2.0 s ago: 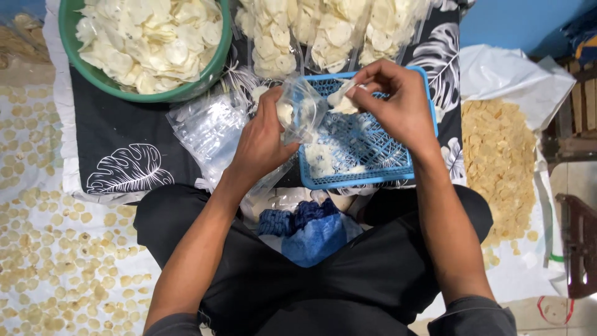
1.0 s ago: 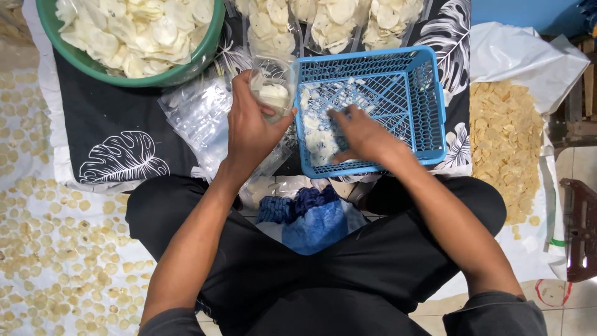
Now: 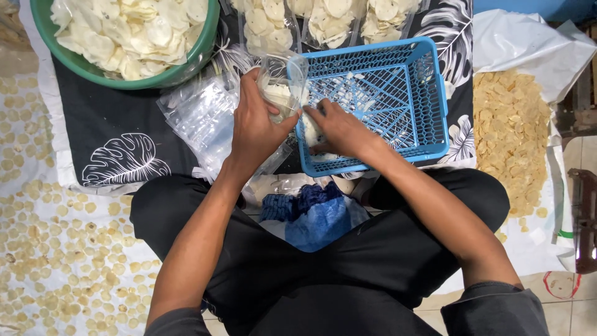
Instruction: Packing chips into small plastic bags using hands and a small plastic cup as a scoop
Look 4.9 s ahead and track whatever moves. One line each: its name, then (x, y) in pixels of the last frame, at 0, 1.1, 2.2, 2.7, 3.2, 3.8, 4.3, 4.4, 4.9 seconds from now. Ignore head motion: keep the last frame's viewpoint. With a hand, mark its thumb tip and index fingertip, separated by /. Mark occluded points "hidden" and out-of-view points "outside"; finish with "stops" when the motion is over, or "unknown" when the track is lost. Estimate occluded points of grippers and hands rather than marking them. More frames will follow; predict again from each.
pinch of white chip pieces: hidden hidden (320, 137) (318, 138) (314, 137) (317, 138) (357, 56) (328, 67) hidden
left hand: (295, 110)/(263, 69) (308, 122)/(270, 71) (305, 118)/(271, 68) (306, 119)/(273, 69) (305, 119)/(272, 71) (305, 121)/(273, 71) (305, 131)/(269, 72) stops
right hand: (315, 144)/(306, 111) (309, 78)/(304, 50) (342, 145)/(345, 142) (327, 145)/(315, 130) (319, 149)/(315, 128) (314, 147)/(314, 136) (347, 63)/(352, 45) (329, 68)/(330, 50) (333, 80)/(336, 76)

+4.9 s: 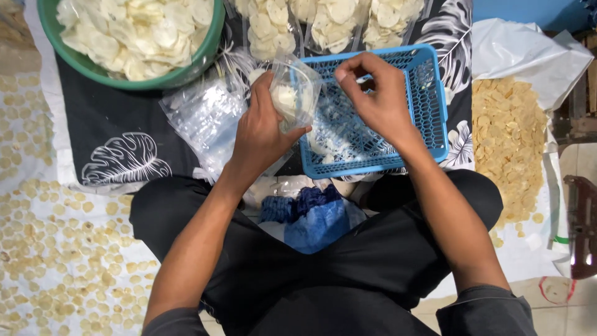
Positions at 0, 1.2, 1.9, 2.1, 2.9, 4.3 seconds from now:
clear plastic bag partly filled with chips: (292, 95) (291, 97) (293, 95) (295, 93) (298, 98) (274, 72)
left hand: (307, 130)/(273, 76) (305, 126)/(274, 75) (310, 127)/(278, 74) (305, 126)/(277, 73) (310, 131)/(278, 73) (269, 111)/(236, 61)
right hand: (335, 83)/(338, 79) (330, 103)/(331, 95) (336, 90)/(345, 88) (330, 161)/(340, 120) (333, 87)/(337, 79) (347, 85)/(344, 70)

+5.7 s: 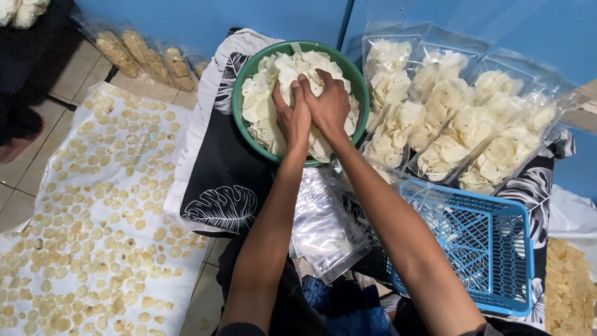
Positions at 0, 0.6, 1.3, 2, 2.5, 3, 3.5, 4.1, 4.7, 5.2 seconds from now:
double handful of white chips: (303, 82) (300, 67) (413, 81) (449, 227) stops
left hand: (296, 79)/(281, 81) (299, 72)/(282, 65) (416, 90)/(389, 67) (471, 223)/(449, 199) (430, 164)/(433, 149) (301, 95)/(265, 98) (301, 94)/(268, 106) (311, 93)/(283, 106) (310, 87)/(301, 94) (316, 75)/(308, 81)
right hand: (301, 77)/(316, 71) (308, 63)/(322, 58) (430, 82)/(449, 75) (492, 226)/(488, 212) (488, 199)/(508, 186) (337, 123)/(357, 103) (422, 145)/(422, 130) (306, 96)/(336, 90) (312, 87)/(333, 85) (317, 78)/(328, 79)

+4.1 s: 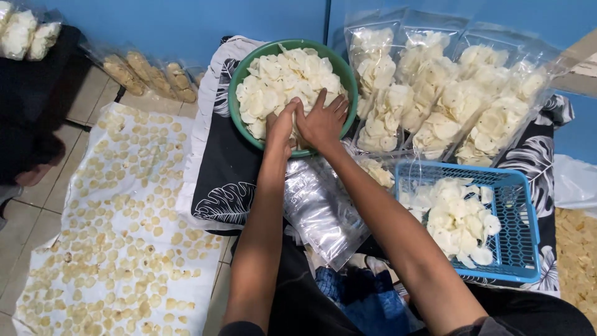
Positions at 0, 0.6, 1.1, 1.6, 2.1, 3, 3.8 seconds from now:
double handful of white chips: hidden (310, 95) (308, 85) (326, 73) (496, 140) (476, 206) hidden
left hand: (299, 96)/(277, 111) (298, 90)/(293, 98) (299, 79)/(295, 85) (314, 78)/(316, 69) (485, 151)/(474, 130) (454, 203)/(457, 177) (288, 59)/(268, 60)
right hand: (297, 100)/(326, 91) (301, 90)/(323, 86) (304, 81)/(317, 81) (318, 75)/(331, 64) (477, 147)/(485, 139) (493, 189)/(497, 176) (300, 67)/(329, 59)

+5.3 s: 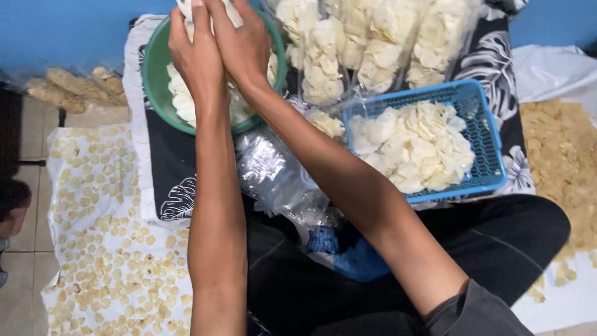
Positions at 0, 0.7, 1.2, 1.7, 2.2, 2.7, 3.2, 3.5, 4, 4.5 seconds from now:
clear plastic bag partly filled with chips: (328, 125) (328, 125) (328, 125) (328, 125) (355, 121) (349, 119) (337, 119) (338, 121) (340, 124) (347, 123)
blue plastic basket: (424, 142) (424, 142) (424, 142) (405, 135) (410, 146) stops
double handful of white chips: (209, 14) (415, 144) (407, 135) hidden hidden hidden hidden hidden hidden hidden
left hand: (204, 10)/(202, 2) (422, 130)/(396, 106) (373, 153)/(379, 135) (402, 126)/(382, 115) (358, 155)/(350, 72) (341, 147)/(342, 87) (335, 142)/(320, 92) (337, 144)/(323, 95) (340, 147)/(327, 97) (348, 150)/(334, 98)
right hand: (216, 8)/(230, 3) (442, 124)/(439, 111) (402, 162)/(410, 138) (450, 144)/(462, 128) (375, 114)/(369, 100) (411, 108)/(399, 99) (413, 135)/(410, 124) (427, 121)/(417, 114) (395, 118)/(390, 112) (393, 101)/(394, 90)

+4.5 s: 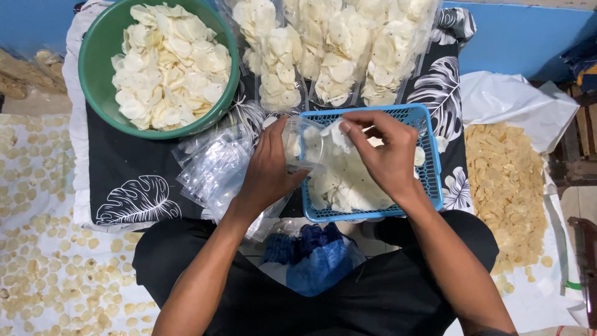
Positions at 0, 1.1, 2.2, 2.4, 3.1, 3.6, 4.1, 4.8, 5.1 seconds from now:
clear plastic bag partly filled with chips: (299, 143) (288, 133) (295, 135) stops
left hand: (304, 168)/(287, 115) (300, 155)/(270, 105) (303, 155)/(276, 109) (305, 155)/(277, 109) (313, 162)/(281, 112) (301, 157)/(274, 111) (297, 158)/(275, 112) stops
right hand: (344, 123)/(344, 112) (379, 151)/(376, 141) (356, 156)/(355, 155) (355, 156)/(355, 155) (327, 124)/(323, 114) (351, 119)/(348, 107) (357, 138)/(350, 132) (342, 156)/(340, 144) (338, 155)/(334, 144)

